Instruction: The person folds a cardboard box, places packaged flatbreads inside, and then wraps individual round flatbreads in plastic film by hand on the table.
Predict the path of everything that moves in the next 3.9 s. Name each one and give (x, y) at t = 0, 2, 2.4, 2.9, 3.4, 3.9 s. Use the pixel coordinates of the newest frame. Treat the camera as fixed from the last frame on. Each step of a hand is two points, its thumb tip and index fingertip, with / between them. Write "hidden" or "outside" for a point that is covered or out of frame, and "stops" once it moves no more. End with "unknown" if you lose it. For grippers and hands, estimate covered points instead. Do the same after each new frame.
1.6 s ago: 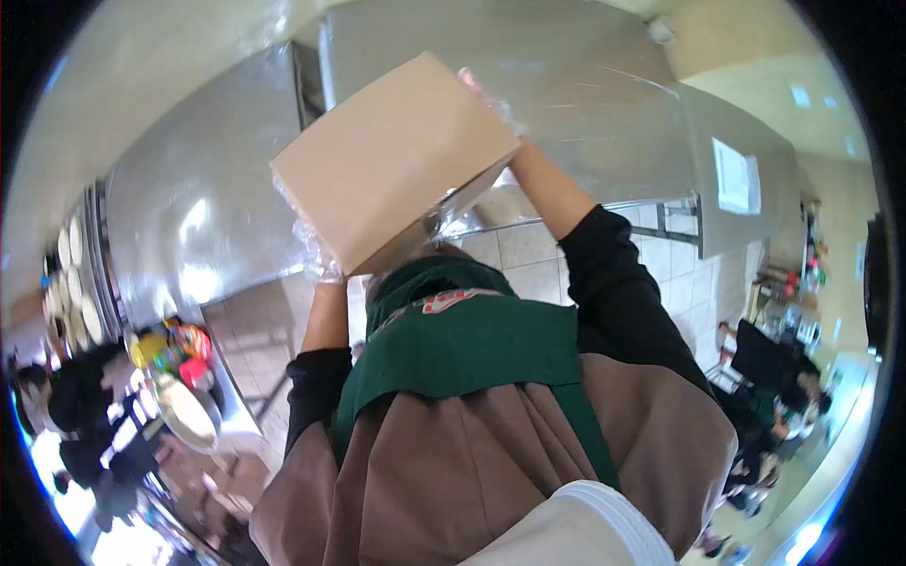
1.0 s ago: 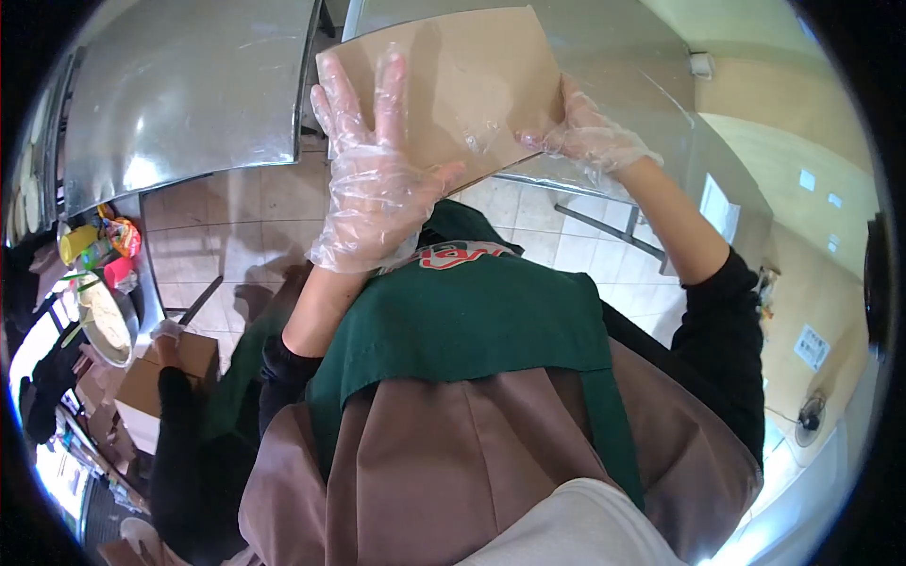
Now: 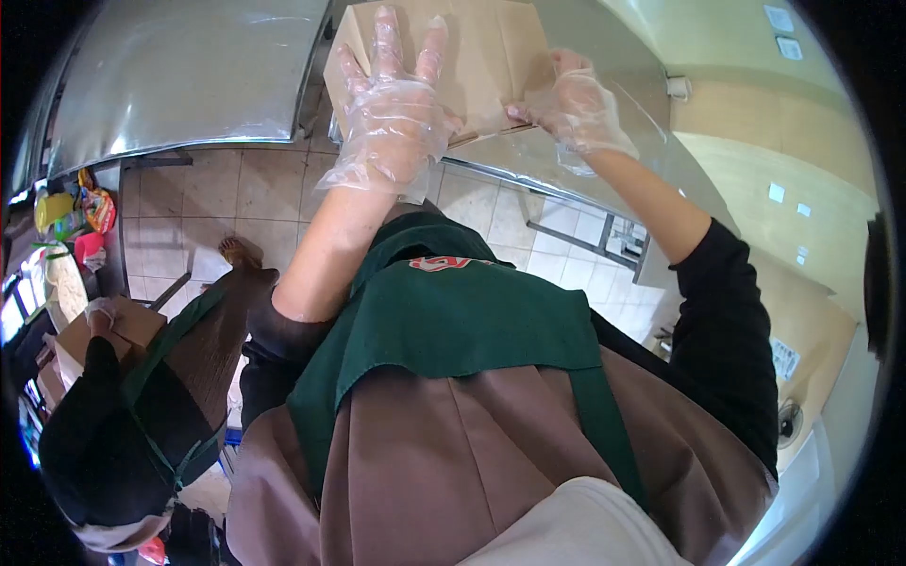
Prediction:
brown cardboard box: (446, 71) (459, 324) (382, 362) (352, 331) (349, 251) (344, 243)
strip of clear packing tape: hidden hidden (370, 366) (395, 265) (452, 217) (489, 188)
left hand: (453, 110)/(445, 19) (418, 337)/(411, 336) (370, 402)/(372, 402) (341, 368)/(349, 370) (328, 283)/(331, 286) (312, 291)/(320, 290)
right hand: (515, 104)/(558, 69) (443, 357)/(425, 371) (345, 341)/(352, 341) (397, 226)/(398, 221) (447, 189)/(449, 188) (496, 167)/(497, 166)

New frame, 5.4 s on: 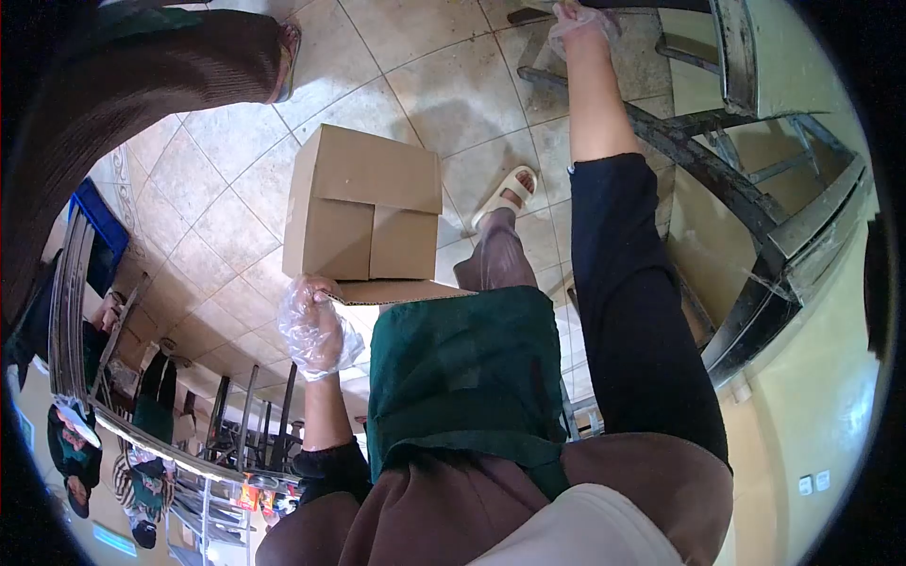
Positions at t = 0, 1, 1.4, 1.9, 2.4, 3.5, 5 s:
brown cardboard box: (368, 212) (352, 273) (422, 564) outside outside outside outside
left hand: (319, 288)/(328, 295) (326, 382)/(337, 384) outside outside outside outside outside
right hand: (558, 21)/(565, 14) (411, 263)/(446, 187) (625, 433)/(647, 383) unknown

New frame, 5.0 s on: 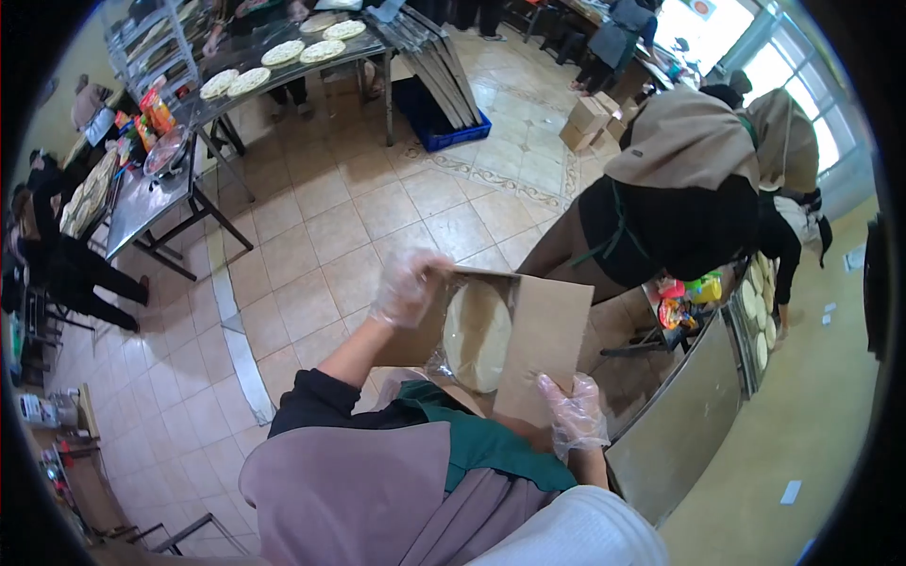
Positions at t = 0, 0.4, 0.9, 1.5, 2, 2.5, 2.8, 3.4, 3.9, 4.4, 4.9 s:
brown cardboard box: (488, 344) (478, 328) (599, 416) (647, 561) outside outside outside (631, 477) (561, 370) (590, 354) (605, 356)
plastic-wrapped stack of flatbreads: (477, 335) (489, 338) (629, 424) (567, 517) outside outside outside stops
left hand: (441, 273)/(448, 262) (517, 227)/(515, 210) (591, 395)/(601, 350) (597, 500)/(596, 494) (589, 559)/(578, 562) (598, 532)/(592, 530) (614, 518)/(608, 516) (457, 321)/(452, 320) (469, 287)/(463, 287) (609, 330)/(608, 327) (705, 314)/(712, 305)
right hand: (544, 381)/(545, 375) (547, 392)/(549, 384) (684, 471)/(679, 480) outside outside unknown

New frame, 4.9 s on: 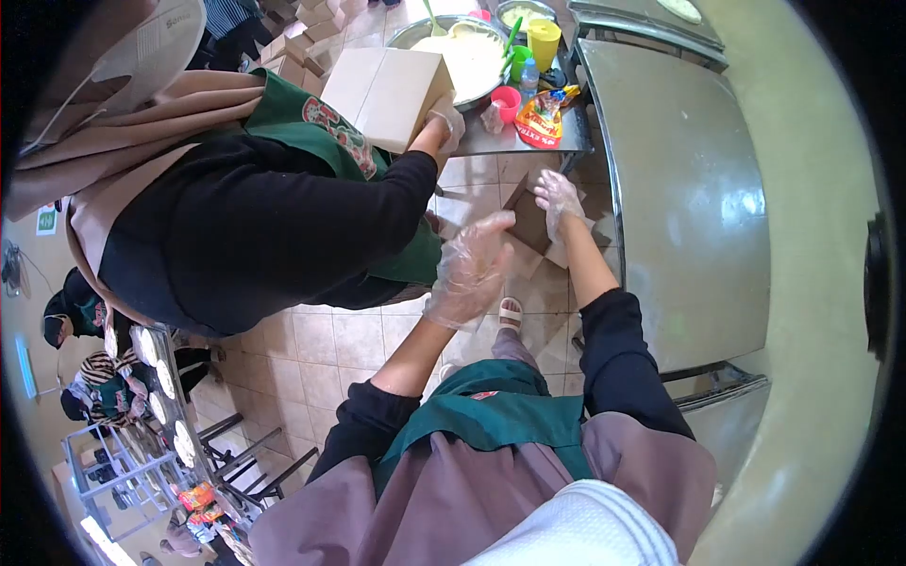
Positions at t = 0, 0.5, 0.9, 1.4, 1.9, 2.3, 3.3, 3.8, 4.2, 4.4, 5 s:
brown cardboard box: (385, 96) (385, 96) (467, 159) (536, 286) outside (647, 556) outside (647, 557) (653, 525) (657, 518) outside
left hand: (509, 250)/(504, 217) (447, 159)/(399, 136) (424, 185)/(379, 189) (501, 258)/(465, 212) (582, 493)/(579, 474) (616, 522)/(616, 486) (623, 540)/(648, 503) (622, 536)/(653, 506) (617, 532)/(656, 504) (619, 528)/(659, 504) (621, 535)/(659, 519)
right hand: (548, 171)/(544, 171) (535, 134)/(533, 143) (557, 107)/(532, 120) (623, 242)/(579, 218) (655, 540)/(678, 495) (667, 494)/(687, 455) (646, 536)/(676, 521) (642, 533)/(673, 523) (639, 530)/(671, 522) (641, 528)/(671, 523) (644, 537)/(658, 535)

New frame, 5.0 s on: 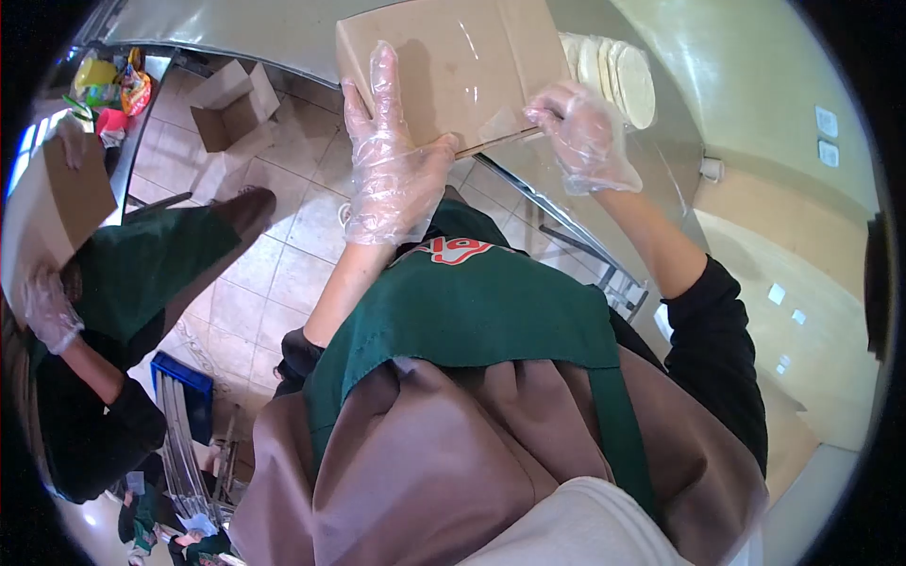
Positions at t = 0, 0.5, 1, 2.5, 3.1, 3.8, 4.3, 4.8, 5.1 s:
brown cardboard box: (453, 78) (456, 73) (462, 69) (451, 110) (468, 120) (431, 139) (424, 131) (422, 140) (448, 124)
strip of clear packing tape: (488, 113) (486, 105) (495, 99) (550, 204) hidden hidden hidden (560, 172) (583, 149)
left hand: (443, 140)/(392, 51) (453, 145)/(391, 67) (451, 150)/(410, 71) (347, 70)/(341, 74) (272, 80)/(298, 108) (188, 161)/(236, 183) (467, 259)/(439, 187) (476, 236)/(415, 175) (465, 242)/(453, 201)
right hand: (529, 114)/(552, 94) (494, 121)/(507, 113) (497, 107)/(508, 109) (626, 226)/(617, 241) (519, 164)/(547, 127) (579, 73)/(605, 49) (580, 95)/(578, 66) (571, 101)/(558, 77) (581, 87)/(568, 67)

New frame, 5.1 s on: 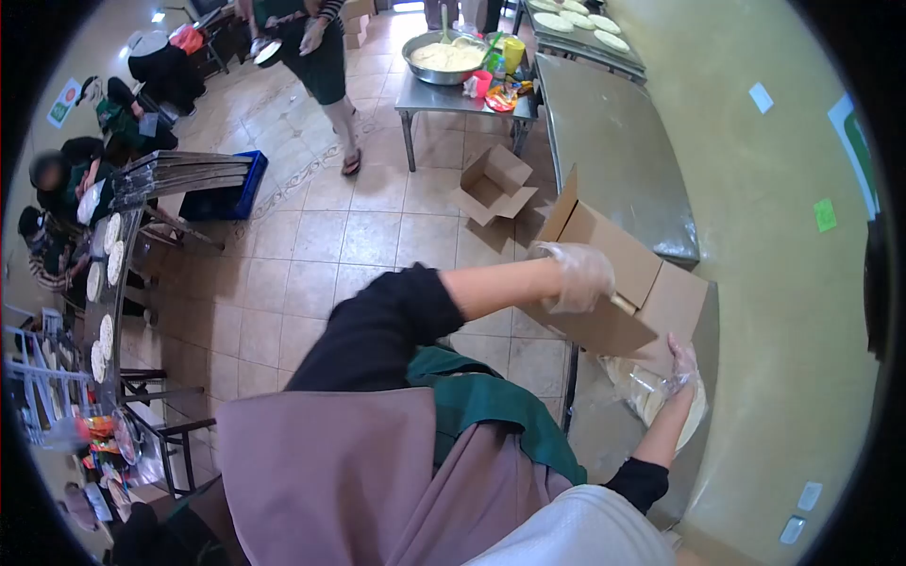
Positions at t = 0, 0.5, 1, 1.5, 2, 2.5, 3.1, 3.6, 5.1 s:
brown cardboard box: (616, 276) (588, 296) (597, 298) (602, 290) (585, 259) (568, 196) (660, 110) (644, 72) (601, 106)
plastic-wrapped stack of flatbreads: hidden (587, 300) (608, 315) (605, 288) (581, 258) (558, 192) (664, 105) (619, 121) (588, 69)
strip of clear packing tape: (640, 379) (635, 381) (629, 392) (642, 388) (645, 361) hidden hidden hidden hidden
left hand: (582, 304)/(594, 289) (527, 385)/(558, 374) (617, 303)/(636, 287) (647, 202)/(648, 199) (623, 172)/(618, 149) (517, 208)/(513, 177) (626, 120)/(622, 140) (617, 115)/(629, 125) (565, 84)/(576, 103)
right hand: (673, 334)/(673, 329) (671, 333)/(665, 332) (672, 338)/(665, 337) (663, 337)/(666, 332) (658, 296)/(666, 308) (653, 209)/(665, 217) (687, 70)/(703, 71) (649, 76)/(655, 84) (679, 120)/(697, 149)

